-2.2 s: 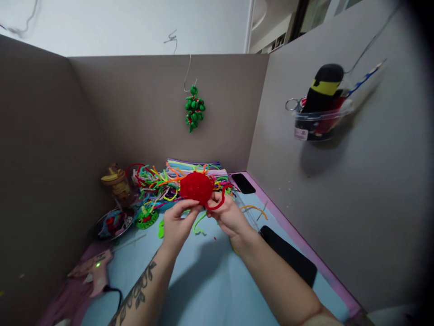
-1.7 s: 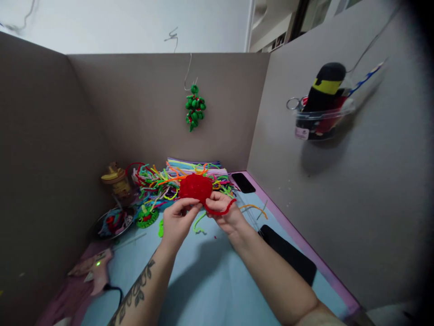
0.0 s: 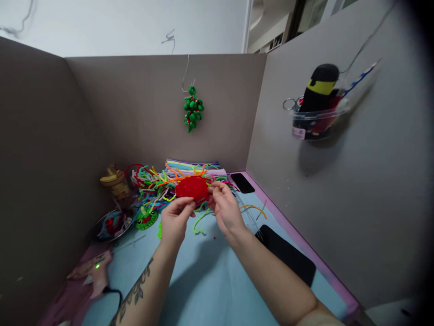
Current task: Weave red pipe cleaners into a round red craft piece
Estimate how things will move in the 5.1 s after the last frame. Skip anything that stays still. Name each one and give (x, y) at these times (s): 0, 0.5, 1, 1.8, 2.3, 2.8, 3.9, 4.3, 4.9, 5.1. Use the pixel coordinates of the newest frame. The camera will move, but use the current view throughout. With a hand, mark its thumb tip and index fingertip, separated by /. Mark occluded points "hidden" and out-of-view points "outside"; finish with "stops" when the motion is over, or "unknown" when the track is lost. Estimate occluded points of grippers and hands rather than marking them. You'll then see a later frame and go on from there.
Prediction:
round red pipe cleaner craft piece: (193, 189) (192, 188) (204, 201) (198, 209) (197, 207) (197, 210) (200, 216) stops
left hand: (194, 204)/(192, 200) (190, 201)/(189, 195) (201, 209)/(195, 189) (199, 205)/(198, 207) (194, 202)/(192, 200) (196, 206)/(198, 207) (195, 206)/(198, 205) (197, 208)/(200, 206) (195, 208)/(199, 209) (195, 209)/(199, 210)
right hand: (213, 188)/(215, 187) (203, 195)/(206, 199) (212, 194)/(215, 197) (207, 200)/(206, 197) (201, 204)/(203, 207) (200, 210)/(200, 212) (202, 212)/(201, 214) stops

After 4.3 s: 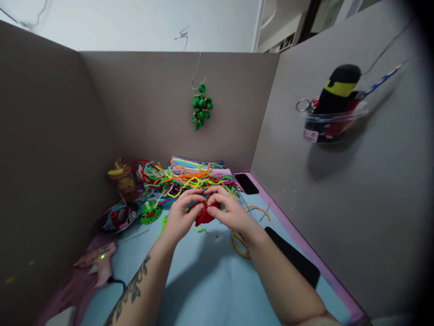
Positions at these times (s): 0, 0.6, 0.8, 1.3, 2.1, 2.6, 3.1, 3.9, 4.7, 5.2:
round red pipe cleaner craft piece: (205, 213) (206, 213) (207, 214) (208, 216) (206, 220) (209, 214) (206, 208) (198, 199) (202, 212) (203, 203)
left hand: (204, 204)/(206, 203) (202, 205)/(206, 206) (202, 205)/(206, 207) (202, 205)/(206, 202) (202, 208)/(209, 207) (207, 207)/(210, 207) (205, 205)/(204, 209) (202, 205)/(200, 208) (198, 207)/(201, 203) (193, 205)/(194, 193)
right hand: (208, 209)/(209, 211) (207, 210)/(209, 212) (207, 210)/(209, 213) (209, 209)/(211, 212) (208, 216)/(213, 219) (211, 209)/(213, 212) (209, 205)/(208, 206) (204, 204)/(201, 204) (205, 204)/(208, 206) (213, 193)/(216, 196)

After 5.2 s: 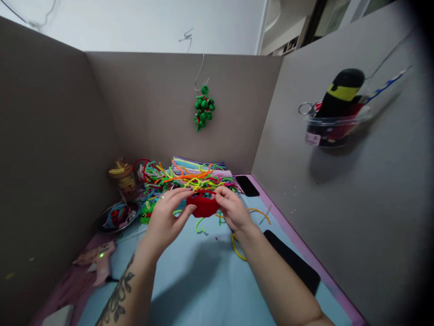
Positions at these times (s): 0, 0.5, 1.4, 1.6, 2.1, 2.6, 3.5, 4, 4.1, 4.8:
round red pipe cleaner craft piece: (203, 205) (197, 211) (214, 207) (230, 199) (226, 184) (226, 195) (226, 196) (225, 207) (226, 209) (234, 203)
left hand: (192, 206)/(194, 194) (193, 207)/(197, 201) (192, 210)/(197, 200) (199, 205)/(200, 190) (195, 203)/(196, 188) (193, 209)/(195, 201) (194, 198)/(196, 193) (205, 217)/(209, 207) (205, 214)/(208, 206) (194, 225)/(199, 218)
right hand: (213, 195)/(217, 198) (205, 203)/(209, 207) (228, 195)/(231, 203) (240, 182)/(242, 188) (238, 176)/(239, 181) (233, 186)/(237, 191) (236, 188)/(238, 194) (240, 196)/(240, 201) (242, 193)/(241, 199) (244, 192)/(245, 196)

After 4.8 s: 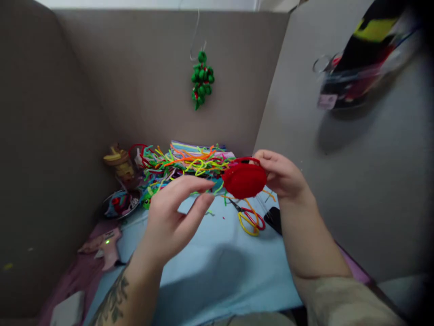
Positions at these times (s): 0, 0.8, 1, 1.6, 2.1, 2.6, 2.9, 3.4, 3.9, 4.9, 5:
round red pipe cleaner craft piece: (244, 178) (216, 196) (205, 194) (206, 226) (204, 232) (203, 232) (208, 226) (211, 224) (208, 227) (195, 222) (194, 222)
left hand: (206, 201)/(211, 193) (189, 200)/(192, 200) (186, 199)/(190, 198) (202, 225)/(201, 207) (196, 219)/(193, 216) (189, 212)/(190, 220) (190, 213)/(190, 219) (196, 218)/(194, 219) (196, 218)/(195, 210) (202, 228)/(189, 200) (204, 233)/(189, 199)
right hand: (255, 165)/(256, 170) (234, 170)/(237, 178) (230, 180)/(229, 187) (217, 215)/(220, 219) (212, 217)/(216, 221) (211, 223)/(213, 214) (214, 219)/(218, 209) (218, 216)/(223, 207) (215, 218)/(218, 210) (204, 239)/(205, 229) (203, 243)/(203, 233)

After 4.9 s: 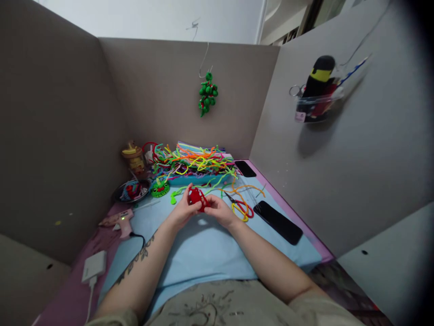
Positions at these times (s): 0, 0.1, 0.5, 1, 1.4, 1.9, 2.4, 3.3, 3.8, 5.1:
left hand: (203, 202)/(192, 185) (204, 205)/(193, 184) (204, 204)/(195, 187) (207, 211)/(197, 185) (207, 209)/(198, 186) (207, 210)/(199, 188) (204, 209)/(197, 189) stops
right hand: (204, 210)/(205, 205) (203, 212)/(202, 208) (207, 203)/(204, 204) (206, 203)/(207, 197) (206, 204)/(210, 192) (207, 202)/(206, 202) (212, 202)/(208, 201) (209, 201)/(208, 205) (209, 200)/(209, 203) (209, 198)/(207, 200)

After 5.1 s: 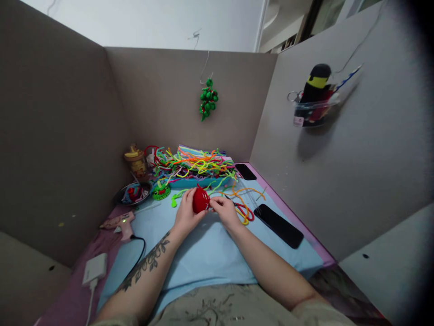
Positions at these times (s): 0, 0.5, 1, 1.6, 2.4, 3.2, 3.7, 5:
round red pipe cleaner craft piece: (201, 200) (200, 200) (203, 201) (208, 196) (200, 195) (200, 196) stops
left hand: (205, 210)/(197, 188) (205, 210)/(198, 188) (207, 206)/(200, 190) (201, 201)/(195, 194) (198, 201)/(197, 193) stops
right hand: (210, 201)/(208, 203) (208, 203)/(210, 205) (211, 200)/(213, 203) (216, 195)/(217, 192) (210, 205)/(207, 199) (210, 203)/(210, 202) (213, 201)/(210, 200) (213, 199)/(214, 197)

